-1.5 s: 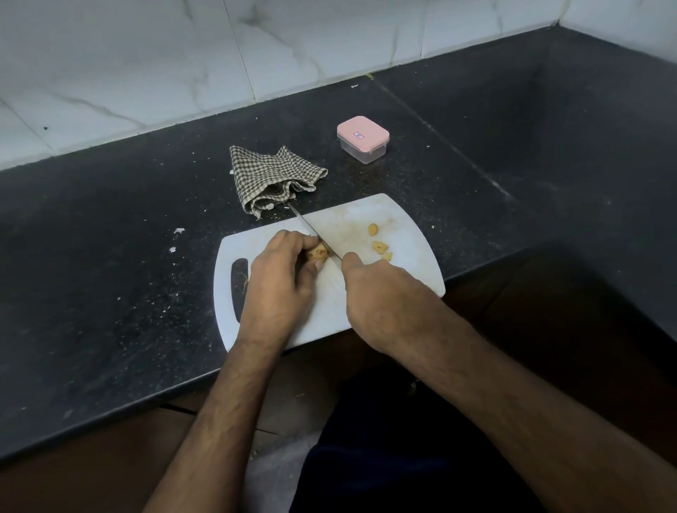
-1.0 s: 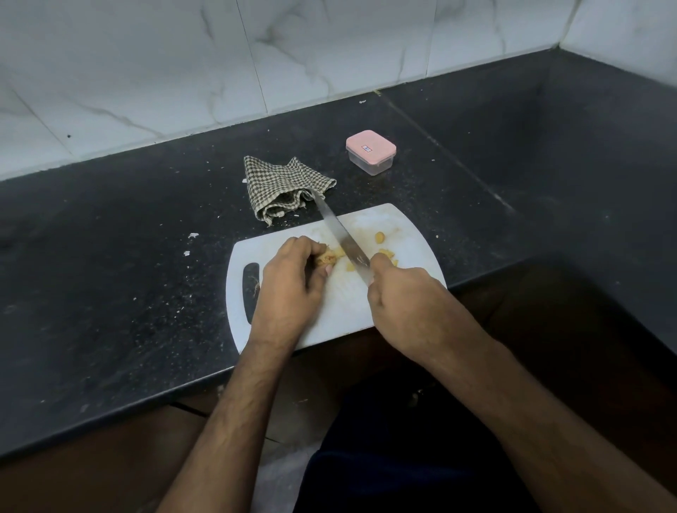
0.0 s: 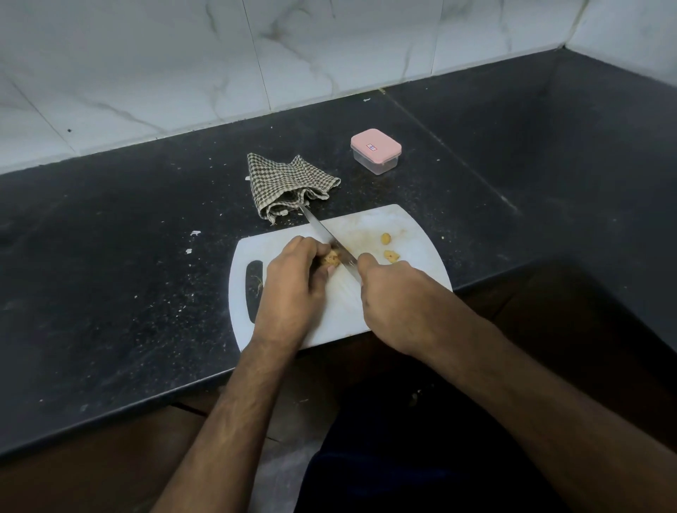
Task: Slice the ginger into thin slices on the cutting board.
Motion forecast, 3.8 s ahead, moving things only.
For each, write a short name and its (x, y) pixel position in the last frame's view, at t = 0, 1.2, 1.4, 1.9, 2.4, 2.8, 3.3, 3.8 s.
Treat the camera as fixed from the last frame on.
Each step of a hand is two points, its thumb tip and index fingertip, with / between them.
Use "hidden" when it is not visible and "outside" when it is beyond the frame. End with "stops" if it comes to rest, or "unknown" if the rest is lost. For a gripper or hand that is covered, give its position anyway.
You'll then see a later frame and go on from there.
kitchen knife with black handle: (351, 263) (358, 281) (352, 278) (364, 272) (366, 281) (361, 284) (356, 277) (353, 282)
right hand: (372, 281)/(363, 272) (386, 317)/(374, 287) (381, 312)/(366, 281) (389, 288)/(382, 281) (388, 297)/(384, 293) (383, 318)/(370, 290) (387, 298)/(370, 277) (377, 312)/(364, 286)

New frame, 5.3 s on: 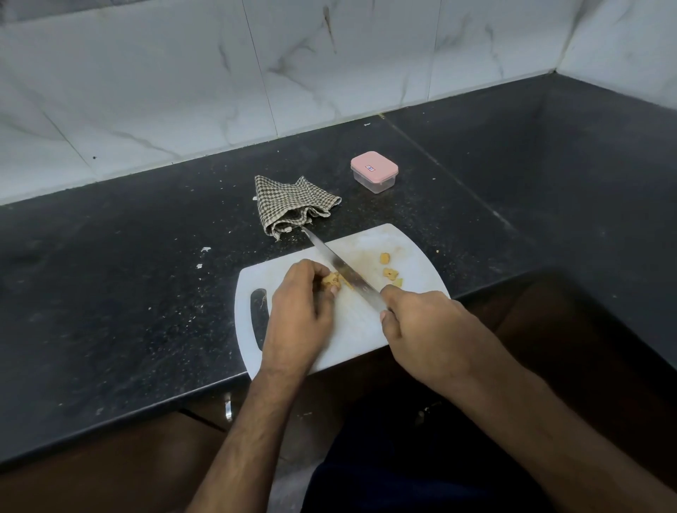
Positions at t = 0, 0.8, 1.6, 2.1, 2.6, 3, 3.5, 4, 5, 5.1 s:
kitchen knife with black handle: (368, 293) (357, 291) (355, 291) (353, 296) (360, 298) (360, 295) (378, 288) (365, 296) (349, 285) (348, 284)
left hand: (332, 285)/(329, 277) (330, 285)/(330, 283) (328, 286)/(328, 281) (328, 288)/(328, 284) (330, 286)/(329, 273) (334, 285)/(348, 273) (334, 287)/(324, 265) (331, 285)/(327, 283) stops
right hand: (382, 301)/(383, 304) (384, 322)/(369, 294) (379, 307)/(369, 292) (375, 314)/(363, 295) (373, 312)/(365, 289) (383, 313)/(362, 279) (384, 301)/(371, 275) (367, 303)/(373, 300) (379, 307)/(362, 286) (378, 305)/(362, 285)

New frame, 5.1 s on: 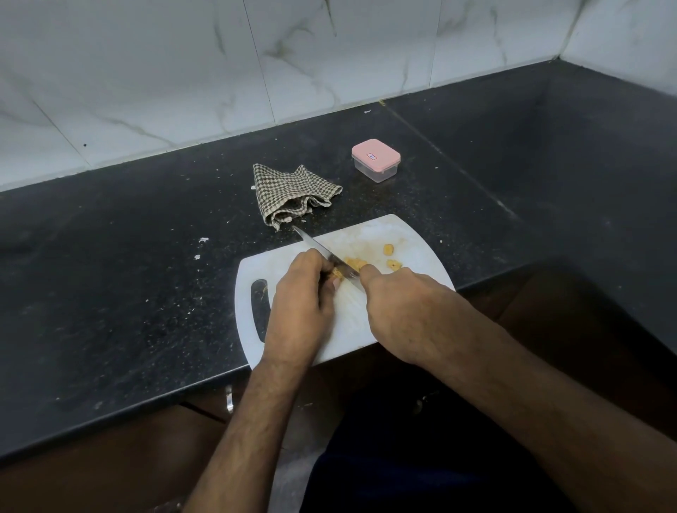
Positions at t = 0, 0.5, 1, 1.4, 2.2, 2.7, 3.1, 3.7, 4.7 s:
kitchen knife with black handle: (352, 276) (355, 280) (357, 286) (375, 295) (374, 297) (376, 285) (369, 292) (362, 285) (369, 307)
left hand: (334, 277)/(332, 274) (334, 279)/(330, 273) (335, 278)/(333, 275) (335, 279)/(332, 278) (339, 274)/(351, 259) (335, 277)/(327, 262) (334, 275)/(331, 273) stops
right hand: (384, 297)/(366, 277) (382, 302)/(364, 279) (384, 312)/(369, 289) (388, 300)/(390, 298) (385, 315)/(386, 299) (382, 297)/(384, 288) (380, 300)/(384, 300) (386, 305)/(373, 284) (389, 332)/(382, 320)

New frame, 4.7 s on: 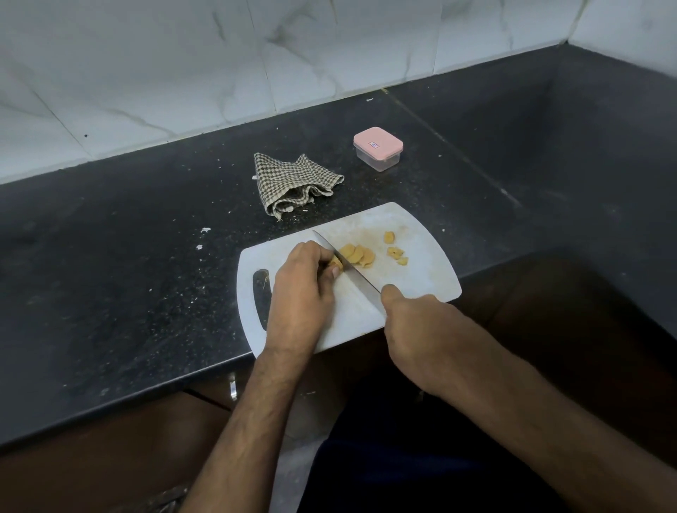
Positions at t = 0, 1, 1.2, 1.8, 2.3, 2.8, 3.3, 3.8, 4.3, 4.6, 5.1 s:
kitchen knife with black handle: (372, 295) (385, 290) (381, 284) (386, 282) (378, 286) (357, 293) (343, 287) (341, 286) (338, 282) (330, 275) (338, 283)
piece of ginger root: (334, 263) (342, 267) (336, 262) (335, 262) (331, 263) (313, 264) (314, 266) stops
left hand: (332, 264)/(332, 262) (337, 272)/(356, 253) (338, 267)/(343, 239) (339, 266)/(335, 254) (334, 265)/(330, 256) (313, 269)/(312, 262) (310, 268)/(311, 265) (307, 266)/(313, 263) (308, 268)/(312, 269) stops
right hand: (392, 320)/(385, 308) (389, 303)/(383, 273) (384, 297)/(375, 270) (398, 290)/(393, 282) (385, 295)/(385, 287) (362, 304)/(360, 287) (347, 300)/(347, 282) (352, 311)/(346, 286) (353, 307)/(346, 286) (350, 292)/(341, 277) (359, 312)/(348, 285)

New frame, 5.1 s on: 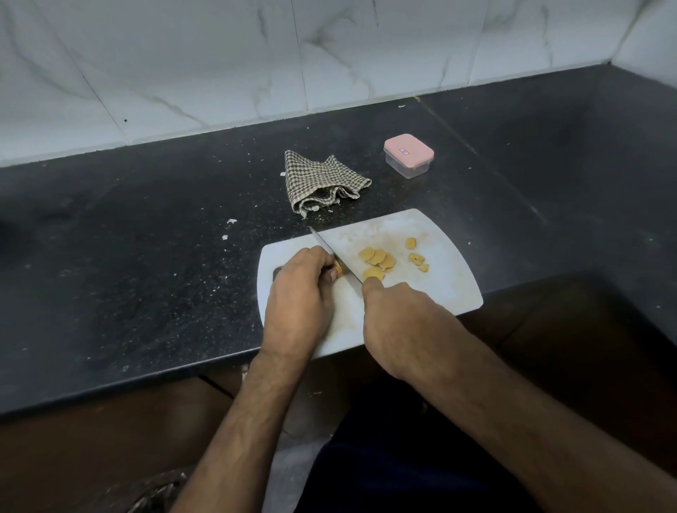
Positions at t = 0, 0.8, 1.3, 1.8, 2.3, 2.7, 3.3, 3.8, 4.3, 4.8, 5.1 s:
kitchen knife with black handle: (358, 285) (392, 290) (377, 282) (388, 287) (396, 277) (371, 290) (366, 292) (364, 289) (360, 283) (361, 284) (357, 279)
left hand: (331, 269)/(332, 270) (335, 269)/(333, 267) (334, 272)/(351, 247) (332, 272)/(353, 217) (343, 268)/(330, 249) (333, 272)/(338, 263) (331, 263)/(336, 269) stops
right hand: (376, 316)/(367, 287) (403, 292)/(408, 306) (410, 304)/(387, 274) (396, 307)/(397, 289) (394, 286)/(395, 264) (375, 300)/(376, 297) (378, 318)/(372, 293) (374, 323)/(371, 290) (372, 314)/(364, 285) (373, 303)/(366, 286) (370, 303)/(362, 285)

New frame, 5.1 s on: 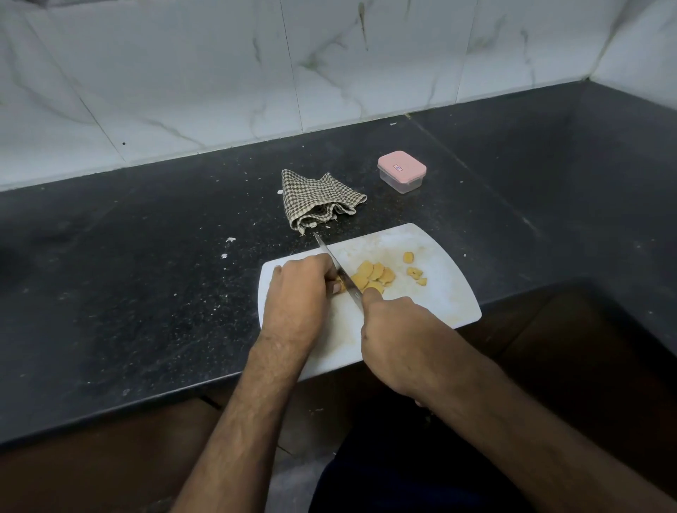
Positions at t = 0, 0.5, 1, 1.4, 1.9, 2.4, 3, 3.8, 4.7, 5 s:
kitchen knife with black handle: (357, 296) (358, 304) (368, 310) (373, 314) (390, 298) (388, 314) (384, 296) (396, 310) stops
piece of ginger root: (340, 283) (340, 287) (338, 284) (335, 284) (336, 285) (337, 282) (333, 282) (347, 281) (367, 261) (365, 260)
left hand: (328, 285)/(336, 287) (332, 287)/(336, 289) (332, 291)/(333, 283) (339, 286)/(332, 282) (339, 287)/(334, 283) (339, 285)/(335, 280) (342, 287)/(331, 263) (365, 281)/(358, 282) (369, 253)/(376, 252) (366, 250)/(372, 252)
right hand: (370, 320)/(362, 302) (372, 326)/(367, 310) (379, 323)/(375, 312) (371, 331)/(375, 307) (388, 309)/(393, 310) (392, 312)/(382, 324) (388, 322)/(391, 295) (400, 336)/(401, 305) (406, 334)/(406, 309) (405, 335)/(405, 310)

